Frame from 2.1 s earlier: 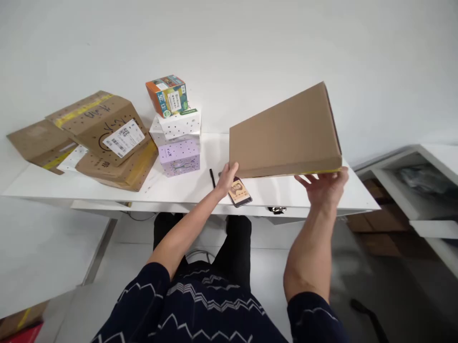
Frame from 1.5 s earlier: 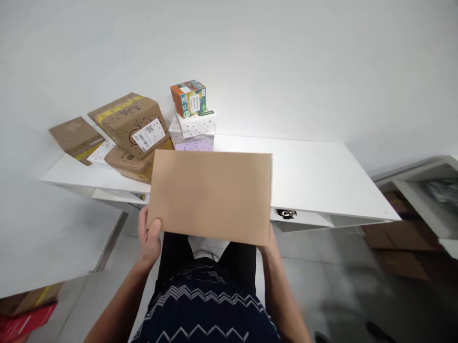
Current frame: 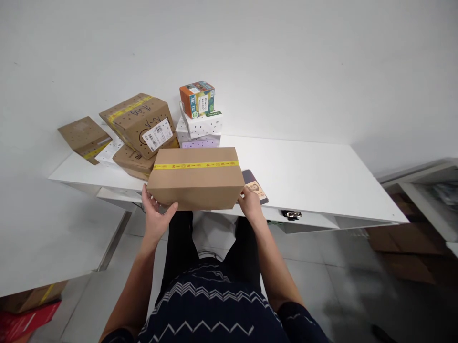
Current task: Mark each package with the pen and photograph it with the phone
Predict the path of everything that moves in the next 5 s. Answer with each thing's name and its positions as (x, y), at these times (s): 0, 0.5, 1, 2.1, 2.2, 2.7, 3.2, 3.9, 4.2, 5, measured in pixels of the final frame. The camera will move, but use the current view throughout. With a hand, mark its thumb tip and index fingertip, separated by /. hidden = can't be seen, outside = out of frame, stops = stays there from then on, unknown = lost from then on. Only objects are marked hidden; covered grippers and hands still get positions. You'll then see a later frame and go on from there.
large plain cardboard box with yellow tape: (196, 177) (197, 179) (209, 173) (208, 172) (208, 172) (207, 172) (207, 171) (206, 171) (206, 171) (206, 168)
black pen: hidden hidden (295, 188) (238, 172) (238, 172) (288, 179) (264, 189) (239, 200) stops
smartphone with a picture case: (255, 187) (255, 187) (255, 187) (255, 187) (255, 187) (255, 187) (255, 187) (254, 185) (278, 191) hidden
left hand: (177, 204)/(145, 184) (178, 193)/(167, 180) (205, 194)/(204, 183) (212, 192)/(213, 184) (212, 192)/(213, 185) (211, 187)/(211, 180) stops
right hand: (239, 194)/(236, 192) (240, 194)/(238, 193) (256, 177)/(255, 176) (222, 175)/(220, 179) (221, 175)/(220, 179) (270, 184)/(269, 187) (239, 199)/(239, 193) (247, 188)/(254, 179) (297, 188)/(278, 181) (230, 193)/(194, 200)

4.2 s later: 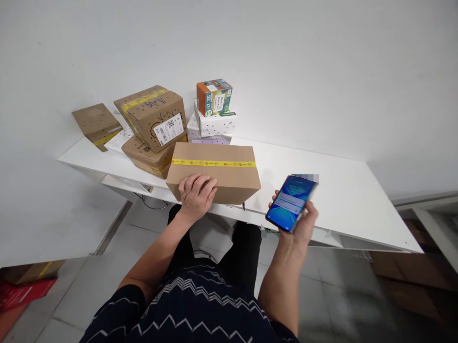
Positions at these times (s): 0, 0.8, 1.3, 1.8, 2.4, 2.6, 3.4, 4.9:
large plain cardboard box with yellow tape: (214, 171) (214, 168) (215, 165) (215, 166) (215, 173) (215, 172) (227, 162) (268, 135)
smartphone with a picture case: (291, 203) hidden hidden (224, 215) (290, 207) (286, 190) hidden (268, 194)
right hand: (307, 200)/(287, 190) (238, 198)/(199, 200) (243, 197)/(209, 193) (243, 197)/(210, 193) (300, 204)/(283, 187) (277, 192)/(288, 185) (256, 197)/(261, 182) (186, 122)/(190, 112)

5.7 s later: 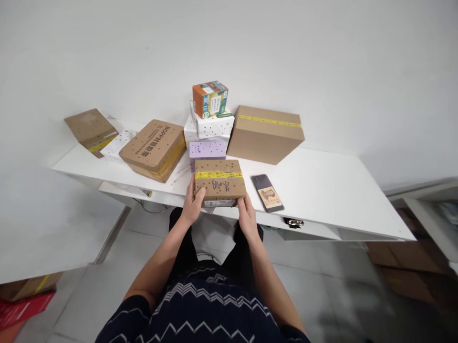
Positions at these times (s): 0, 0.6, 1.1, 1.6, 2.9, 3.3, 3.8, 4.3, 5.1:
small dotted cardboard box with handwriting: (219, 182) (221, 182) (220, 182) (232, 186) (232, 180) stops
black pen: hidden (245, 188) (250, 193) (260, 195) (298, 202) (261, 186) (256, 186) (254, 186) (257, 186)
left hand: (202, 188)/(198, 174) (202, 188)/(194, 174) (206, 178)/(200, 169) (208, 193)/(207, 184) (219, 197)/(222, 187) (226, 198)/(230, 190) stops
right hand: (242, 198)/(236, 190) (245, 194)/(246, 194) (248, 196)/(252, 197) (255, 195)/(255, 194) (296, 195)/(283, 196) (248, 182)/(245, 179) (240, 182)/(236, 184) (238, 182)/(234, 185) (243, 181)/(239, 184)

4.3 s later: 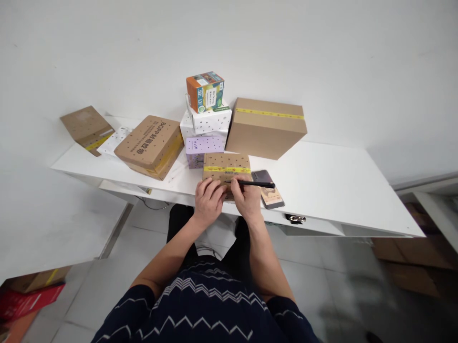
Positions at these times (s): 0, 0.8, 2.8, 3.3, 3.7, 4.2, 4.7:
black pen: (250, 183) (254, 183) (246, 202) stops
smartphone with a picture case: (269, 190) (269, 190) (226, 222) (224, 216) (232, 213) (268, 189) (266, 195)
right hand: (234, 179)/(230, 182) (239, 178)/(235, 182) (242, 212)/(213, 207) (240, 206)/(214, 204) (249, 207)/(223, 197) (264, 195)/(274, 185) (241, 197)/(246, 186)

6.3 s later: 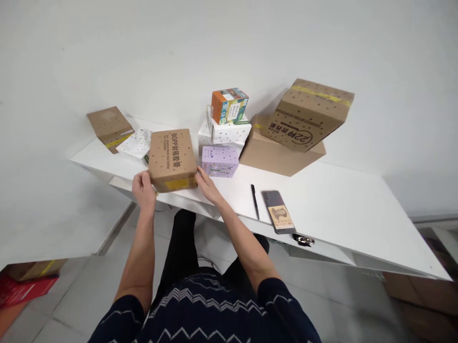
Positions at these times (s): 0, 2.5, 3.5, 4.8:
flat cardboard box printed BOPP: (172, 159) (231, 190) (231, 194) (230, 190)
black pen: (255, 201) hidden hidden (333, 220)
right hand: (195, 173)/(194, 164) (273, 211)/(259, 203) (269, 216)/(264, 202) (297, 210)/(298, 216)

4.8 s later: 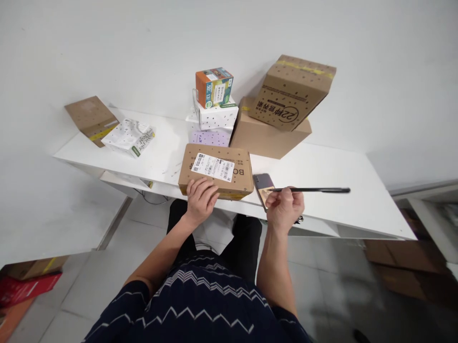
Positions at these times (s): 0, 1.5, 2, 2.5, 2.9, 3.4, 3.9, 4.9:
black pen: (308, 190) (280, 180) (245, 200) (244, 199) (244, 199) hidden hidden hidden
smartphone with a picture case: (266, 189) (266, 189) (266, 189) (264, 187) (276, 200) (219, 211) (218, 208) hidden
left hand: (216, 193)/(217, 188) (216, 191)/(217, 189) (216, 191)/(218, 188) (216, 190)/(219, 188) (216, 190)/(218, 188) (213, 200)/(217, 189) (210, 209)/(215, 192) (216, 191)/(218, 188)
right hand: (282, 187)/(283, 193) (262, 177)/(258, 179) (249, 191)/(250, 186) (259, 190)/(269, 184) (292, 197)/(271, 187) (239, 198)/(214, 194) (237, 195)/(214, 193) (276, 199)/(254, 187)

